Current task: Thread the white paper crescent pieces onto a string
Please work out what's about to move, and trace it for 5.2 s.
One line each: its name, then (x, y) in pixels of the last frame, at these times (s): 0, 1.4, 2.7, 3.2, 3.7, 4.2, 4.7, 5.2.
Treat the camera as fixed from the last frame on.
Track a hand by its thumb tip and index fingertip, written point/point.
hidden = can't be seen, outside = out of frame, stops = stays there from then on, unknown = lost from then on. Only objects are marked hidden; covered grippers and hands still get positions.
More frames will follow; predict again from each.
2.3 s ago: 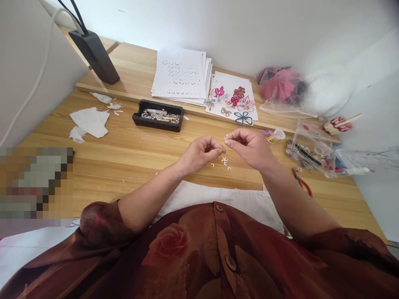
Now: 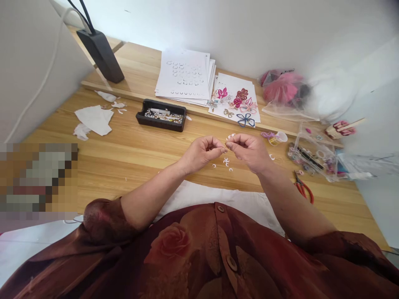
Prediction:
left hand: (227, 150)/(220, 151) (223, 145)/(216, 146) (220, 145)/(215, 146) (226, 150)/(221, 152) (222, 143)/(216, 145) (223, 146)/(217, 148) (225, 146)/(218, 148) (227, 147)/(220, 148)
right hand: (225, 143)/(227, 146) (221, 152)/(223, 155) (224, 152)/(225, 155) (224, 143)/(227, 146) (220, 150)/(224, 150) (220, 146)/(224, 146) (223, 146)/(226, 146) (223, 145)/(227, 146)

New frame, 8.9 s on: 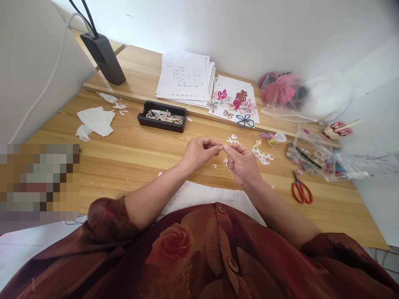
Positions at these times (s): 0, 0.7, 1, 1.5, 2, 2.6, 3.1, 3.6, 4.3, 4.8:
small paper crescent piece with yellow thread: (223, 146) (222, 146) (221, 147) (220, 146) (221, 148) (224, 147) (222, 149) (228, 150) (223, 149) (228, 153)
left hand: (226, 147)/(222, 147) (224, 147)/(221, 147) (223, 147)/(220, 148) (223, 144)/(218, 147) (223, 147)/(219, 148) (227, 147)/(221, 149) (224, 146)/(220, 147) (231, 153)/(225, 153) (225, 147)/(220, 148) (232, 154)/(225, 154)
right hand: (223, 146)/(227, 149) (222, 146)/(226, 149) (222, 147)/(227, 150) (222, 148)/(224, 151) (224, 153)/(220, 154) (225, 145)/(228, 148) (227, 153)/(223, 155) (229, 145)/(231, 148) (229, 155)/(224, 157) (230, 146)/(232, 148)

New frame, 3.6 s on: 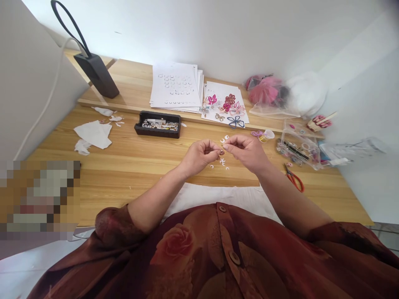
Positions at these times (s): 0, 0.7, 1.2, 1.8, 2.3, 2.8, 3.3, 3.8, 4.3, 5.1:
right hand: (222, 146)/(224, 148) (223, 155)/(219, 157) (223, 147)/(226, 148) (223, 155)/(220, 159) (221, 147)/(224, 149) (223, 154)/(220, 157) (224, 147)/(223, 150) (220, 148)/(220, 151) (218, 149)/(220, 150) (221, 144)/(221, 146)

